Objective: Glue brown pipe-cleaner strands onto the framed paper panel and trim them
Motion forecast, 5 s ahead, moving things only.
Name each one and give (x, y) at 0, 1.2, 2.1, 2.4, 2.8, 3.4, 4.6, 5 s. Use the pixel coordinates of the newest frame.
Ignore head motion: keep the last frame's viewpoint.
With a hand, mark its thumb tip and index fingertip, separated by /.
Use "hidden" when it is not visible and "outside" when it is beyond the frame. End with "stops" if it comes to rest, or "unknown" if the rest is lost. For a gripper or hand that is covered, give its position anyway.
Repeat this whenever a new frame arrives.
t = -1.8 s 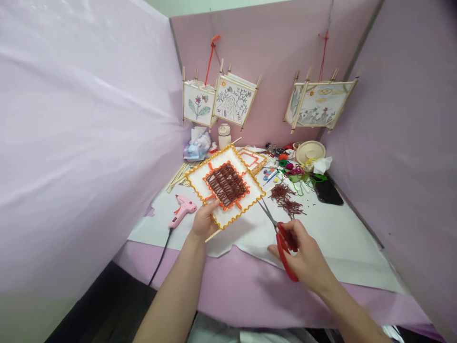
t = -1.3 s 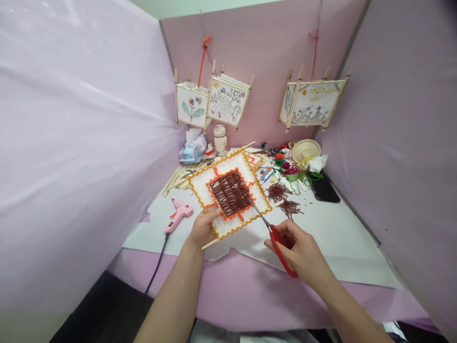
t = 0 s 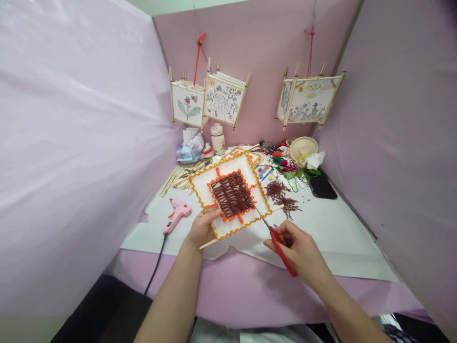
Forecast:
left hand: (223, 211)/(231, 201) (223, 210)/(229, 203) (227, 213)/(233, 206) (227, 213)/(232, 208) (227, 213)/(232, 206) (226, 211)/(232, 205) (229, 214)/(237, 207) (230, 215)/(237, 208)
right hand: (263, 240)/(277, 243) (262, 241)/(275, 242) (261, 239)/(273, 240) (259, 239)/(272, 241) (258, 241)/(272, 241) (257, 247)/(269, 243) (256, 241)/(267, 238) (255, 239)/(268, 238)

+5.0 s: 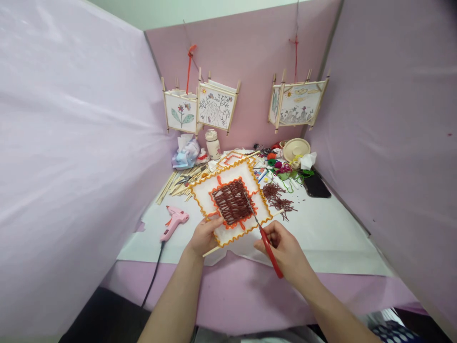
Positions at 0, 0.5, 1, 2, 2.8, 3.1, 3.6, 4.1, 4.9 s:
framed paper panel with brown strands: (231, 202) (231, 202) (228, 198) (230, 199) (234, 206) (225, 199) (235, 198) (237, 199) (241, 234)
red-handled scissors: (264, 237) (265, 238) (273, 232) (266, 238) (284, 215) (299, 224) (311, 232) (316, 230) (275, 213)
left hand: (226, 219)/(233, 212) (225, 219)/(232, 212) (223, 215)/(229, 208) (225, 215)/(231, 207) (227, 208)/(234, 203) (215, 203)/(223, 197) (219, 231)/(237, 213) (218, 225)/(234, 212) (221, 221)/(226, 220)
right hand: (251, 242)/(264, 241) (251, 241)/(265, 240) (258, 238)/(269, 234) (251, 240)/(260, 240) (276, 216)/(289, 215) (296, 224)/(310, 226) (297, 227)/(311, 228) (301, 226)/(313, 227) (261, 210)/(265, 202)

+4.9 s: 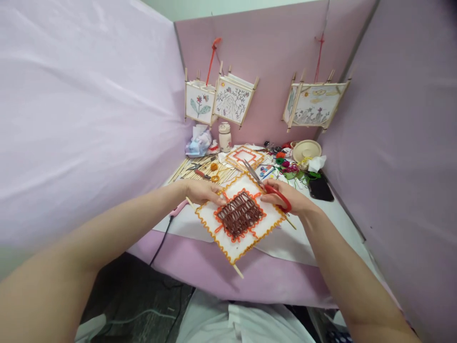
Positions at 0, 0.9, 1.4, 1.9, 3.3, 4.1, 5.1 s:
framed paper panel with brown strands: (239, 215) (235, 186) (233, 186) (238, 190) (222, 179) (233, 187) (233, 186)
red-handled scissors: (268, 189) (328, 212) (316, 225) stops
left hand: (224, 202)/(228, 202) (218, 188)/(226, 183) (214, 185)/(228, 184) (219, 188)/(230, 189) (200, 182)/(216, 176) (216, 188)/(225, 181) (215, 185)/(229, 181)
right hand: (260, 197)/(265, 192) (323, 215)/(334, 218) (304, 209)/(309, 202) (227, 216)/(221, 207) (284, 198)/(289, 203) (246, 194)/(264, 166) (242, 202)/(232, 198)

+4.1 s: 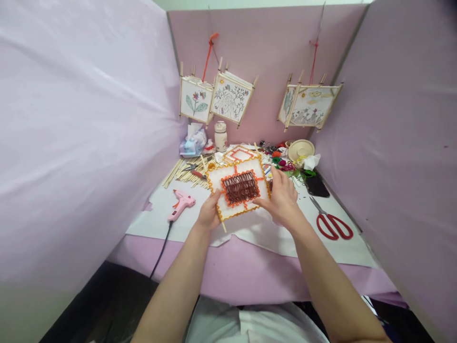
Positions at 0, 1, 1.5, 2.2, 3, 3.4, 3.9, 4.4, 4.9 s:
framed paper panel with brown strands: (239, 188) (238, 186) (239, 188) (240, 188) (235, 184) (239, 187) (260, 222) (242, 192) (231, 183)
left hand: (222, 189)/(229, 182) (220, 186)/(233, 181) (223, 186)/(233, 181) (223, 187)/(232, 181) (212, 185)/(228, 180) (216, 186)/(233, 185) (231, 213)/(249, 212) (231, 208)/(237, 194) (223, 199)/(225, 181)
right hand: (253, 194)/(271, 165) (251, 203)/(240, 199) (245, 206)/(234, 202) (244, 208)/(234, 205) (283, 200)/(281, 208) (273, 193)/(266, 190) (284, 194)/(274, 193) (326, 216)/(329, 217) (326, 224)/(336, 233)

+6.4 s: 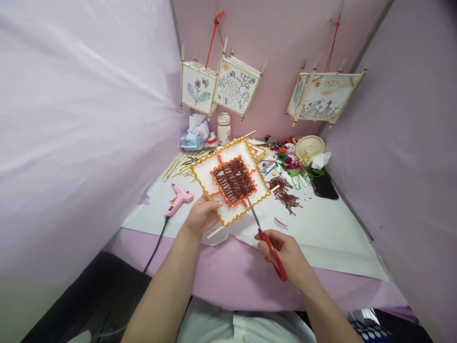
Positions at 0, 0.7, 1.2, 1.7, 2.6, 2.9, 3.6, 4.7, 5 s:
framed paper panel with brown strands: (233, 182) (237, 183) (237, 183) (237, 183) (238, 184) (239, 184) (238, 184) (242, 187) (243, 188)
left hand: (226, 203)/(228, 181) (229, 206)/(233, 183) (229, 205)/(233, 183) (229, 205)/(232, 183) (231, 206)/(235, 185) (231, 207)/(236, 187) (230, 206)/(235, 186) (232, 209)/(235, 189) (233, 210)/(237, 192)
right hand: (255, 242)/(255, 245) (255, 237)/(255, 241) (253, 237)/(255, 239) (254, 240)/(255, 239) (256, 242)/(255, 238) (256, 241)/(255, 238) (254, 241)/(256, 238) (254, 239)/(255, 234) (254, 237)/(256, 234)

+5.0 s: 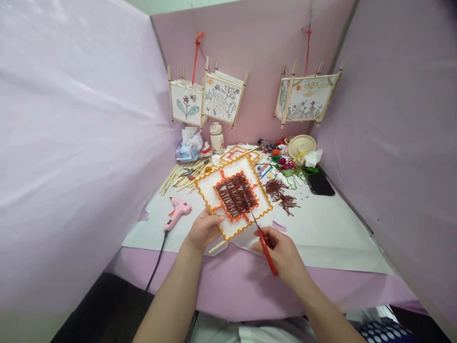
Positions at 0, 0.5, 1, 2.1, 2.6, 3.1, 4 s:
framed paper panel with brown strands: (235, 195) (235, 195) (231, 192) (224, 171) (227, 196) (234, 205) (241, 181)
red-handled scissors: (261, 236) (261, 235) (288, 222) (317, 222) (334, 215) (336, 226) (358, 240)
left hand: (227, 218)/(231, 200) (227, 218)/(230, 196) (224, 213)/(227, 193) (213, 182)/(219, 177) (216, 187)/(222, 176) (225, 180)/(228, 172) (226, 201)/(224, 193)
right hand: (251, 244)/(253, 239) (252, 243)/(254, 241) (275, 221)/(276, 218) (300, 220)/(297, 218) (327, 217)/(334, 221) (336, 225)/(344, 231) (263, 170)/(261, 169)

